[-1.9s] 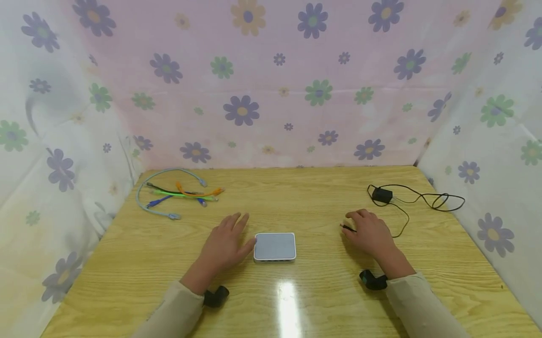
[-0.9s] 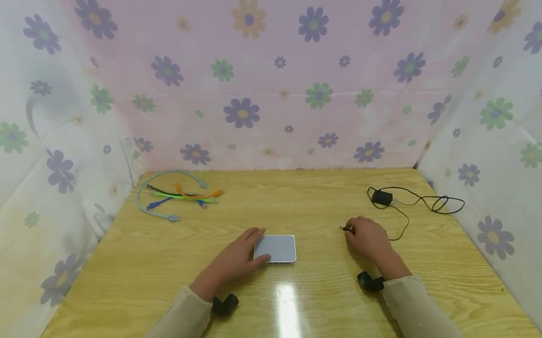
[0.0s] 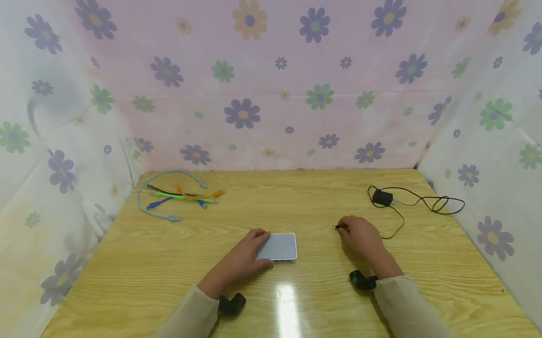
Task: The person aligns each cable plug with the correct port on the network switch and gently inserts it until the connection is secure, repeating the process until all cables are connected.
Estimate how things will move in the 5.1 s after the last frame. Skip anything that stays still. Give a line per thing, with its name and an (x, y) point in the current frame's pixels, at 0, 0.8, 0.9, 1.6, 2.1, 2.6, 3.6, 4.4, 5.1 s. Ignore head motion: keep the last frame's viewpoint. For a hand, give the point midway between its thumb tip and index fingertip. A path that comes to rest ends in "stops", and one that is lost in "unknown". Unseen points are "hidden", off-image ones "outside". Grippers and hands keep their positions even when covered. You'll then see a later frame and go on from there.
right hand: (334, 229) (316, 230) (314, 231) (307, 232) (304, 235) (301, 239) (299, 243) stops

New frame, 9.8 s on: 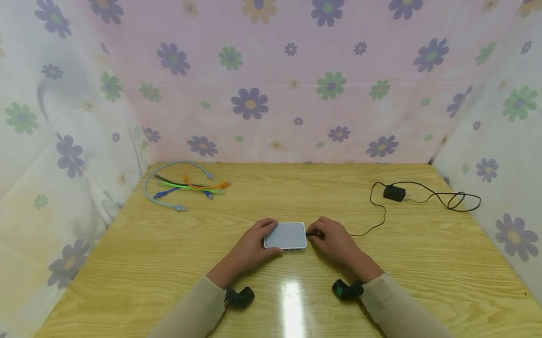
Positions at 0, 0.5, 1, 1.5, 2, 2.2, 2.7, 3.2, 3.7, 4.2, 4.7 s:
white network switch: (285, 236) (286, 235) (285, 235) (285, 232) (286, 229) (287, 228) (292, 225) (305, 221) (312, 217) (316, 208) (319, 204)
left hand: (275, 235) (275, 236) (275, 235) (270, 231) (267, 227) (271, 224) (283, 221) (298, 216) (304, 211) (304, 210) (308, 207)
right hand: (302, 236) (302, 236) (302, 236) (301, 241) (294, 249) (291, 251) (289, 245) (295, 228) unknown

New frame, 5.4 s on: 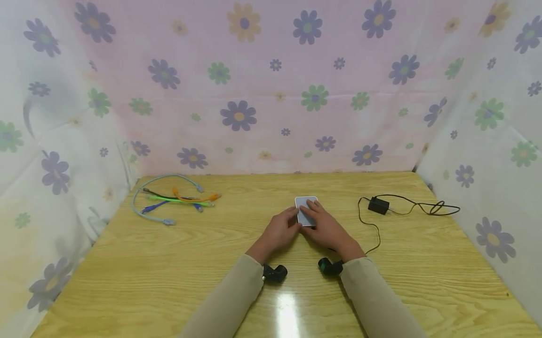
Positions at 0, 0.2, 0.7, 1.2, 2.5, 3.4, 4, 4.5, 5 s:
orange ethernet cable: (194, 200) (194, 200) (194, 200) (194, 200) (194, 200) (193, 199) (198, 199) (203, 199) (213, 202)
left hand: (294, 214) (289, 211) (272, 205) (254, 202) (210, 193) (205, 203) (207, 198) (218, 195) (230, 201)

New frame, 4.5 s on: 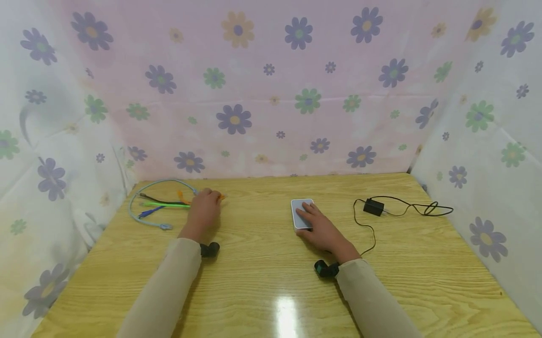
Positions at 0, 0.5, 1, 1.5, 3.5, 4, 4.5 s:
orange ethernet cable: (199, 202) (209, 205) (219, 209) (229, 214) (257, 221) stops
left hand: (214, 198) (226, 204) (236, 210) (247, 215) (273, 224) (277, 225) (279, 225)

